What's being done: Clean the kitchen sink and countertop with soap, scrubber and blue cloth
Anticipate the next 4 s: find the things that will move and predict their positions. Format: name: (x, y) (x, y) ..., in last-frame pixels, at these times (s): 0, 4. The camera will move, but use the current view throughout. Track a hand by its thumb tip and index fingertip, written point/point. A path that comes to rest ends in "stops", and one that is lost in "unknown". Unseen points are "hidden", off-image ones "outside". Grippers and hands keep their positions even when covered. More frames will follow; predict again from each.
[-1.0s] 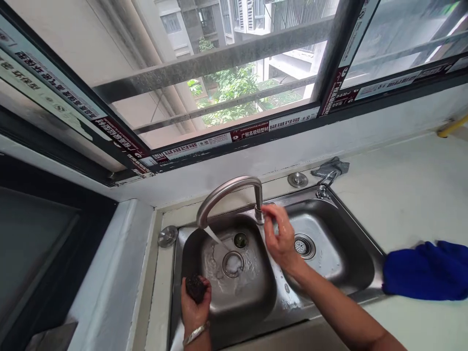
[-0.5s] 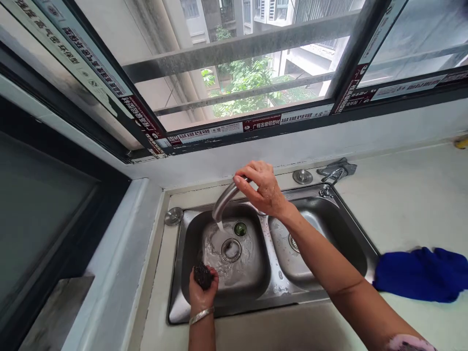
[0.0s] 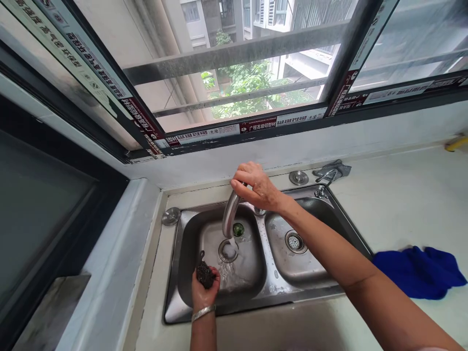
dark turtle-shaped scrubber: (205, 275) (238, 267)
curved steel faucet spout: (235, 197) (232, 174)
round steel drain cover: (171, 215) (227, 253)
left hand: (202, 267)/(203, 267) (229, 256)/(226, 256)
right hand: (230, 181)/(236, 189) (228, 250)/(228, 251)

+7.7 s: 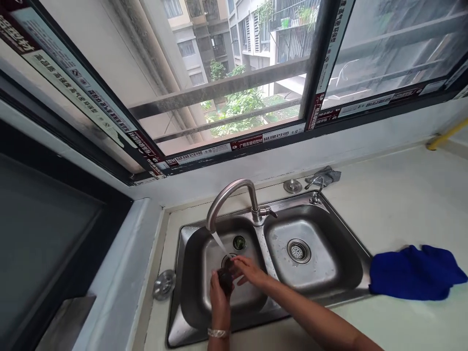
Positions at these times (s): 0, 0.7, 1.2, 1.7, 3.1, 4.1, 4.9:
dark turtle-shaped scrubber: (225, 280) (216, 270) (209, 298) (217, 316) (230, 303) stops
curved steel faucet spout: (229, 189) (229, 189) (229, 189) (240, 204) (269, 186) (258, 184) (270, 193)
left hand: (215, 270)/(223, 271) (211, 266)/(210, 261) (204, 294)/(206, 290) (211, 310)/(215, 304) (226, 298)/(229, 294) stops
right hand: (232, 262)/(231, 264) (227, 245)/(223, 250) (234, 236)/(229, 232) (225, 221)/(224, 222) (286, 209)/(286, 216) (264, 202)/(257, 205) (303, 250)/(295, 254)

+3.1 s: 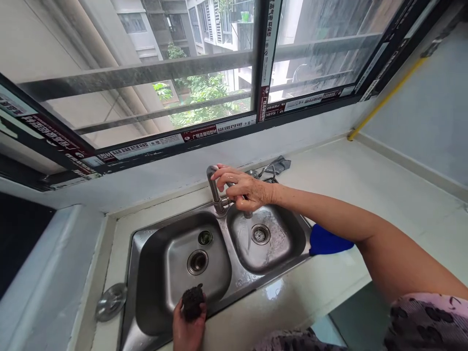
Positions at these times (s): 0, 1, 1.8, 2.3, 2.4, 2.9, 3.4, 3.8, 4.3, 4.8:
curved steel faucet spout: (222, 178) (209, 177) (220, 185) (220, 185) (220, 185) (220, 185) (220, 185) (220, 185) (210, 193) (165, 188)
right hand: (235, 198)/(235, 205) (213, 194)/(207, 198) (259, 234)/(252, 240) (248, 242)/(244, 239) (246, 243)/(243, 238) (251, 245)/(249, 239) unknown

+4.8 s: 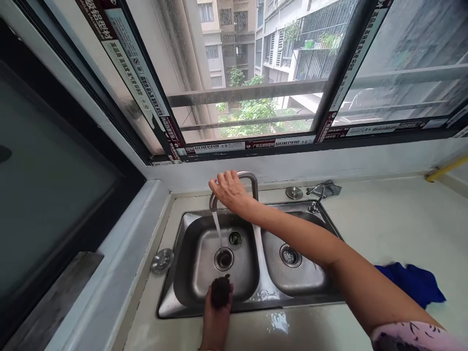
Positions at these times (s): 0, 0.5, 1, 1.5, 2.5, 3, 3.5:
dark turtle-shaped scrubber: (220, 292) (218, 295) (239, 297) (216, 289) stops
left hand: (215, 288)/(219, 281) (214, 289)/(220, 281) (234, 286)/(237, 283) (213, 285)/(215, 278) stops
right hand: (219, 187)/(213, 185) (227, 230)/(212, 218) (242, 307)/(228, 286) (235, 258)/(235, 259) (264, 223)/(267, 228) (238, 247)/(235, 231) (231, 253)/(231, 236)

